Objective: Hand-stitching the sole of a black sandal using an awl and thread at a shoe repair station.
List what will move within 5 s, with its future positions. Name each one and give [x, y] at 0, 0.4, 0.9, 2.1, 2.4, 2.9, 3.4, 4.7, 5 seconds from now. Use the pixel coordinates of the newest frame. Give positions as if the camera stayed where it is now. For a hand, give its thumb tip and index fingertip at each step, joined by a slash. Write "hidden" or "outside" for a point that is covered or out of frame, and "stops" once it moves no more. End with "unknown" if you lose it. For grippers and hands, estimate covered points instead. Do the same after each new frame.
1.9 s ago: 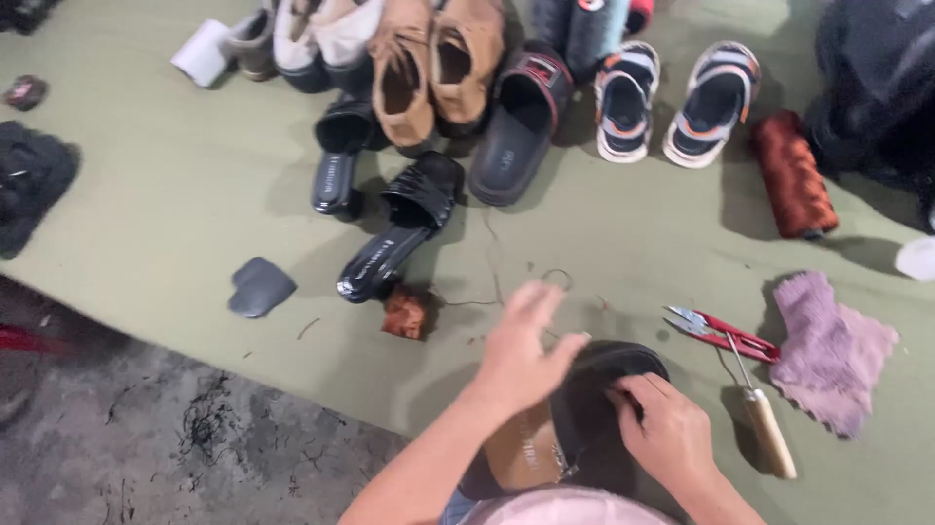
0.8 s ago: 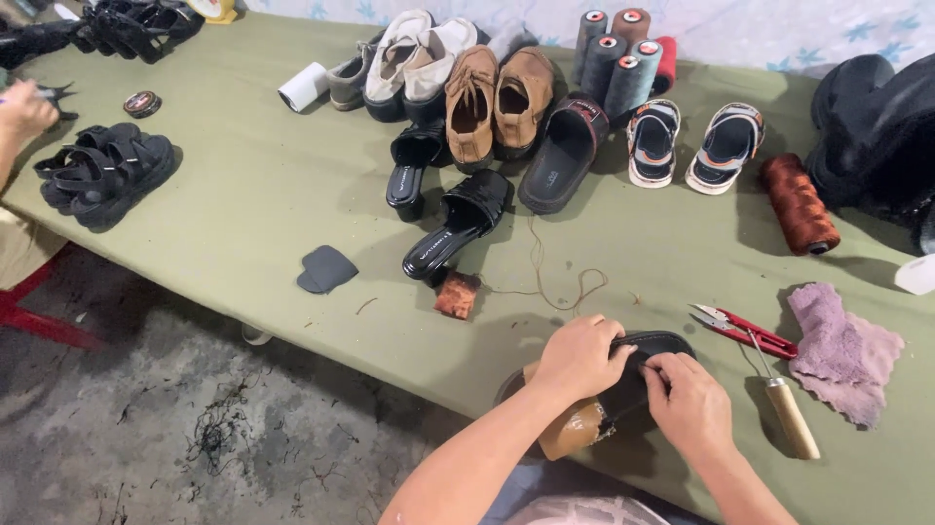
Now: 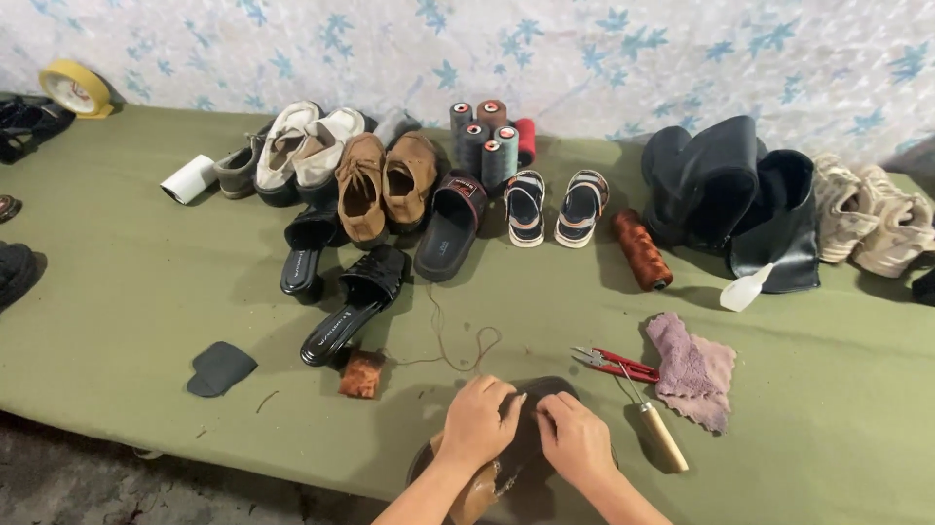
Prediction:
black sandal with tan strap: [511, 455] [520, 430] [508, 440] [491, 441] stops
brown stitching thread: [460, 366] [463, 368] [463, 366] [467, 364] [471, 345] [474, 365] [474, 364] [451, 364] [446, 357]
left hand: [520, 397]/[513, 396] [521, 391]/[508, 376] [508, 392]/[493, 389] [495, 377]/[487, 395] [504, 361]/[508, 365] [454, 351]/[449, 341] [512, 377]/[512, 378] [505, 347]/[497, 363] [499, 343]/[499, 355]

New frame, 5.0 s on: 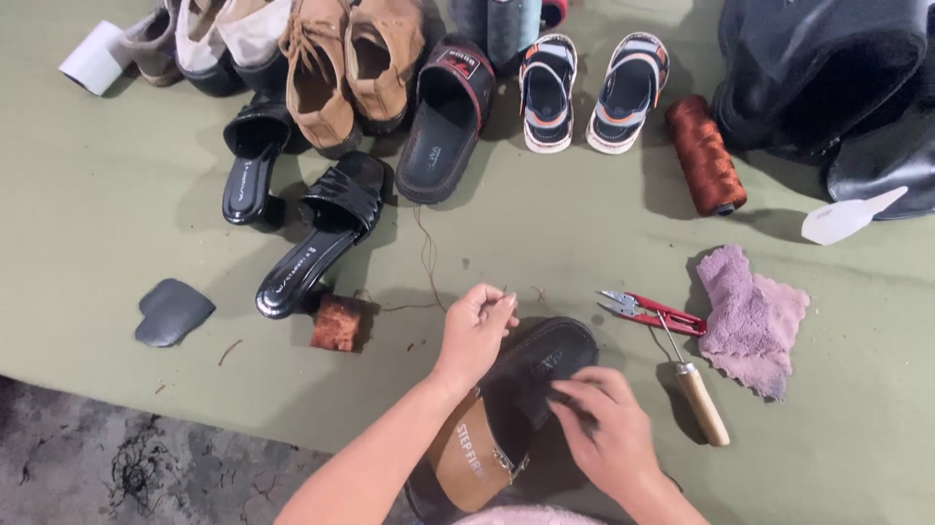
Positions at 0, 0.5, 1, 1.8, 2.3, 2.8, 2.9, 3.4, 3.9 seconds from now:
wooden-handled awl: [695, 388] [691, 393] [585, 412] [590, 417] [578, 413] [566, 393] [564, 385] stops
brown stitching thread: [443, 303] [472, 315] stops
left hand: [510, 299]/[510, 314] [472, 345]/[470, 333] [521, 357]/[519, 352] [521, 357]/[516, 358] [522, 352]/[520, 347] [515, 345]/[516, 348] [515, 345]/[512, 352] [514, 351]/[516, 348] [504, 350]/[516, 343]
right hand: [557, 404]/[556, 388] [670, 401]/[693, 375] [587, 424]/[579, 383] [593, 431]/[584, 389] [580, 430]/[570, 391] [584, 413]/[560, 370] [584, 409]/[557, 367] [560, 393]/[553, 364] [561, 397]/[549, 367]

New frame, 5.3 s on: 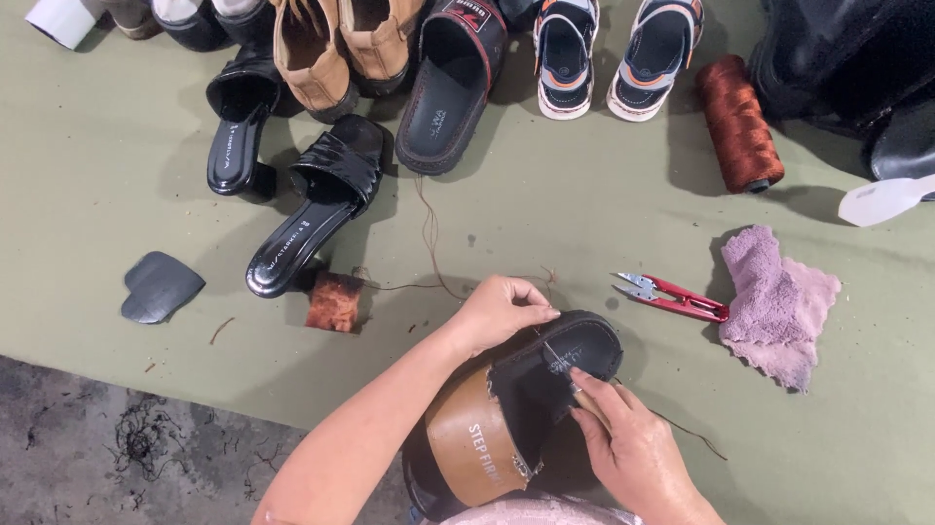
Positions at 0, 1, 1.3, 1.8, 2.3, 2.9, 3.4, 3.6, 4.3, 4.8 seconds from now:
wooden-handled awl: [586, 400] [588, 400] [588, 402] [586, 402] [588, 402] [587, 401] [583, 407] [589, 416] [624, 453] [635, 445]
brown stitching thread: [460, 296] [478, 295] [484, 298] [473, 297] [474, 298] [472, 298] [475, 301] [476, 301] [459, 267] [462, 266]
left hand: [557, 312]/[547, 319] [489, 319]/[482, 333] [463, 294]/[453, 281] [537, 350]/[532, 325] [528, 333]/[523, 336] [535, 338]/[509, 334] [533, 353]/[521, 348] [538, 355]/[523, 347] [526, 343]/[516, 329] [537, 353]/[526, 326]
right hand: [582, 412]/[576, 373] [590, 402]/[573, 375] [588, 406]/[574, 375] [587, 406]/[574, 376] [586, 407]/[574, 375] [587, 405]/[569, 368] [584, 412]/[568, 374] [596, 416]/[573, 388] [638, 475]/[612, 425] [632, 471]/[618, 412]

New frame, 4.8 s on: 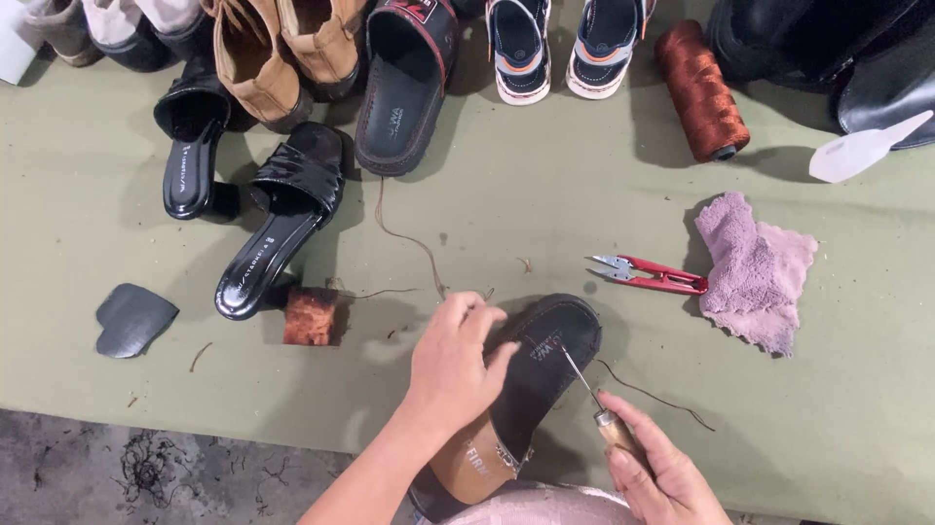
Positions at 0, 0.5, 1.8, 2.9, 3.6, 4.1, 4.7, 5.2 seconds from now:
wooden-handled awl: [612, 430] [605, 429] [701, 374] [699, 366] stops
brown stitching thread: [434, 265] [443, 293] [441, 288] [434, 283] [445, 307] [433, 276] [431, 256] [487, 186]
left hand: [512, 346]/[500, 320] [541, 344]/[535, 356] [533, 351]/[553, 354] [543, 365]/[555, 353] [392, 296]/[410, 307] [548, 315]/[491, 327] [501, 263]/[500, 270] [506, 284]/[464, 320]
right hand: [617, 454]/[600, 396] [610, 449]/[592, 392] [690, 391]/[695, 340] [564, 358]/[564, 361] [590, 480]/[574, 473] [583, 392]/[584, 368] [564, 365]/[566, 373] [564, 365]/[567, 372]

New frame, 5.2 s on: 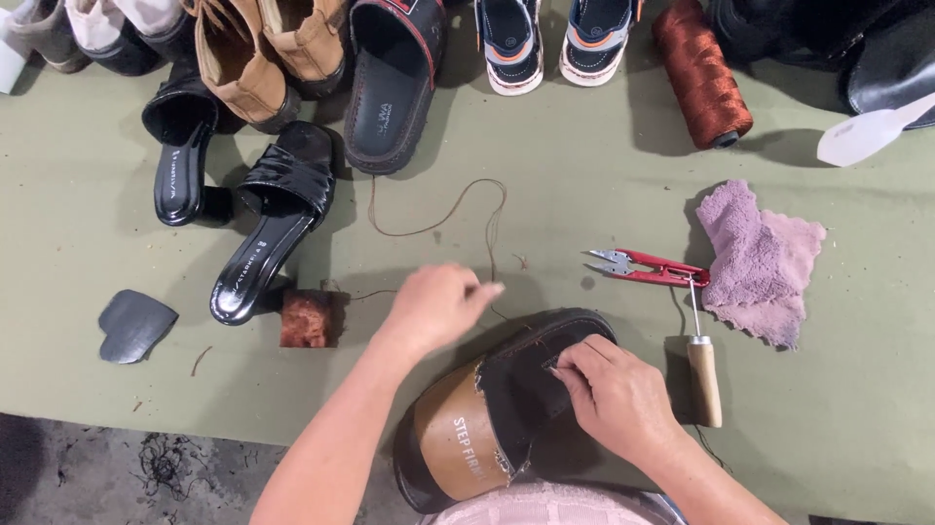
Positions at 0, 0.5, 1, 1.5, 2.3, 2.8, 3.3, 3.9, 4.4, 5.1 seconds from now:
wooden-handled awl: [703, 365] [703, 365] [703, 365] [703, 365] [684, 359] [644, 403] [611, 393] [608, 392] [592, 390] [595, 388]
brown stitching thread: [482, 184] [484, 182] [484, 181] [486, 180] [477, 239] stops
left hand: [504, 284]/[463, 322] [536, 313]/[531, 329] [532, 281]/[521, 298] [523, 275]/[512, 294] [469, 337]/[467, 326] [519, 343]/[509, 313] [433, 317]/[437, 297] [504, 335]/[507, 312] [514, 340]/[516, 314] [511, 337]/[514, 321]
right hand: [565, 365]/[568, 372] [561, 371]/[565, 363] [573, 366]/[566, 351] [582, 365]/[571, 350] [665, 378]/[686, 338] [639, 420]/[631, 371] [615, 414]/[609, 366] [615, 416]/[607, 367] [596, 411]/[590, 366] [595, 412]/[593, 369]

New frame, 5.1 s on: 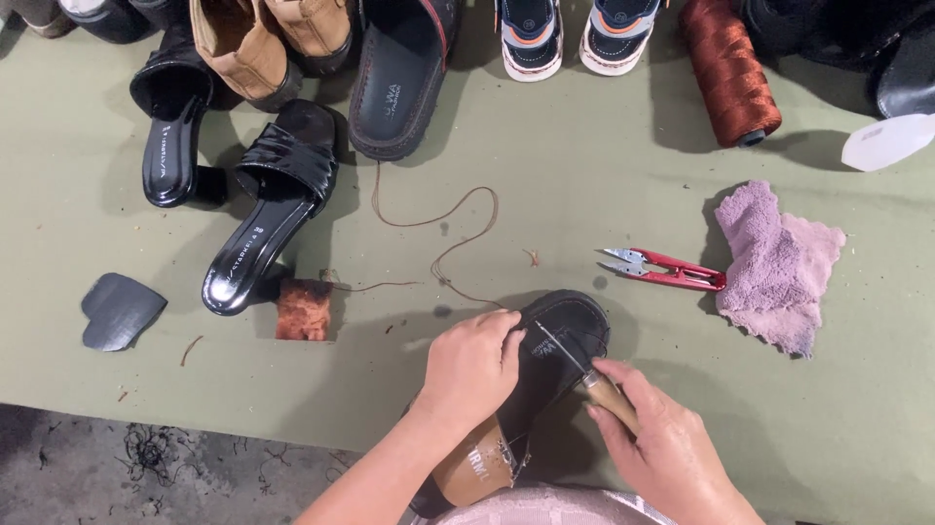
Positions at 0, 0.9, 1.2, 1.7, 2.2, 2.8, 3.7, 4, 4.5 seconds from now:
black sandal with tan strap: [510, 400] [509, 402] [509, 401] [511, 396] [511, 411] [500, 417] [494, 403] stops
wooden-handled awl: [600, 389] [593, 390] [586, 384] [569, 362] [569, 376] [575, 394] [568, 384] stops
left hand: [514, 334]/[517, 318] [516, 334]/[516, 321] [517, 334]/[513, 323] [509, 328]/[505, 331] [511, 336]/[515, 317] [510, 314]/[523, 337] [529, 297]/[523, 300] [523, 296]/[517, 298] [516, 307]/[510, 317]
right hand: [599, 414]/[598, 369] [596, 409]/[581, 361] [589, 405]/[573, 358] [581, 399]/[554, 336] [565, 385]/[551, 346] [571, 403]/[564, 363] stops

